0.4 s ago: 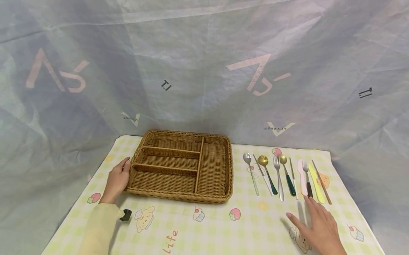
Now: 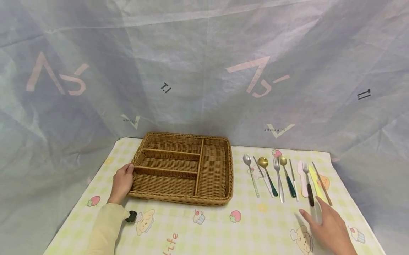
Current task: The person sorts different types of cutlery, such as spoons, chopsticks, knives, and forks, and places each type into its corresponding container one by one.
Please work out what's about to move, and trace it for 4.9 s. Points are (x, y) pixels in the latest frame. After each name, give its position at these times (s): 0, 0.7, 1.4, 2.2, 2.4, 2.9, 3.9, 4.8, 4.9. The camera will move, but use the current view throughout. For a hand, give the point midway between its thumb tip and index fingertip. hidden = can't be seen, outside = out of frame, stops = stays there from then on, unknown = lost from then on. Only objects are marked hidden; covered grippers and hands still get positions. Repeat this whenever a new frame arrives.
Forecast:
metal chopstick with pink handle: (322, 183) (321, 182) (321, 182) (322, 184) (321, 184) (324, 183) (304, 171) (275, 167) (271, 166)
right hand: (312, 203) (331, 193) (329, 195) (330, 197) (329, 199) (334, 201) (317, 190) (289, 184) (286, 183)

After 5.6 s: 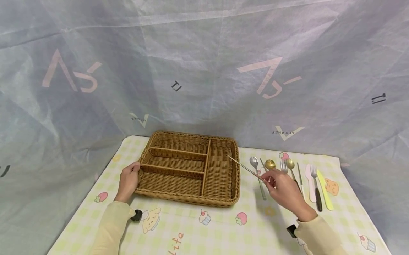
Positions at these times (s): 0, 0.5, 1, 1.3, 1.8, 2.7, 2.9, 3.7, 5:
metal chopstick with pink handle: (246, 168) (227, 171) (212, 174) (203, 177) (189, 178) (175, 181) (175, 182) (175, 184) (177, 185)
right hand: (264, 182) (246, 183) (231, 183) (220, 185) (208, 185) (191, 184) (190, 185) (191, 183) (195, 182)

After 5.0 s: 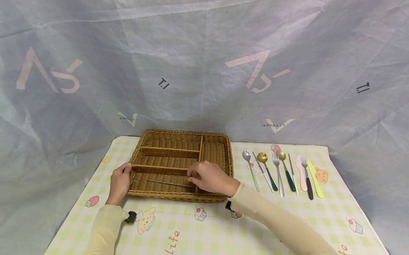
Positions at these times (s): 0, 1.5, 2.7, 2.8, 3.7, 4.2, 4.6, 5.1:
right hand: (189, 180) (262, 195) (313, 183) (316, 182) (321, 186) stops

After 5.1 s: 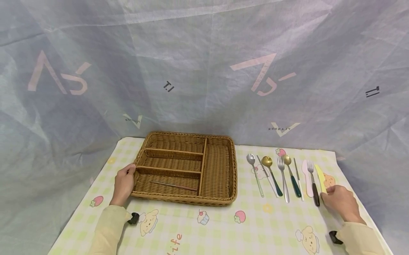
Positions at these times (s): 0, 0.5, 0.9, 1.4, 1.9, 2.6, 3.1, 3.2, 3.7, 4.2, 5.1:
yellow knife: (322, 183) (323, 185) (323, 187) (325, 191) (325, 192) (315, 186) (307, 180) (305, 179) (287, 172) (260, 164) (222, 161)
right hand: (328, 195) (329, 199) (329, 202) (331, 207) (330, 208) (321, 203) (312, 197) (309, 195) (291, 188) (265, 180) (229, 173)

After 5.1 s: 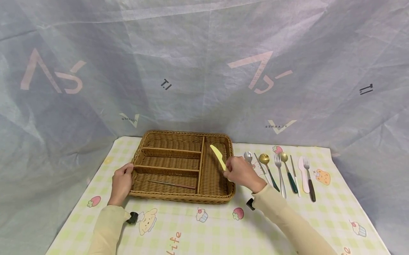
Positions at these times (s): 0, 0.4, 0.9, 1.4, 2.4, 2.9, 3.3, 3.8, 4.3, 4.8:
yellow knife: (220, 159) (218, 165) (216, 167) stops
right hand: (228, 171) (225, 174) (223, 175) (223, 175) (232, 174) (250, 184) (260, 189) (267, 196) (277, 197) (289, 198)

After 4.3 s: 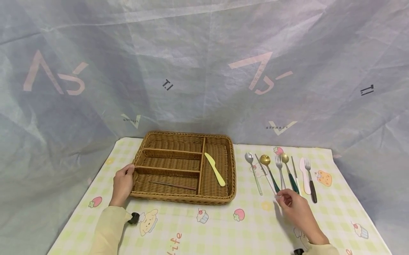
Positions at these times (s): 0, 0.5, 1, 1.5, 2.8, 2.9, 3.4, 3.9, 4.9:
fork with dark brown handle: (311, 181) (311, 181) (311, 181) (311, 181) (311, 181) (311, 181) (313, 182) (315, 187) (317, 187)
right hand: (278, 198) (290, 199) (308, 189) (316, 183) (316, 193) (316, 193) (319, 194) (322, 202) (327, 205)

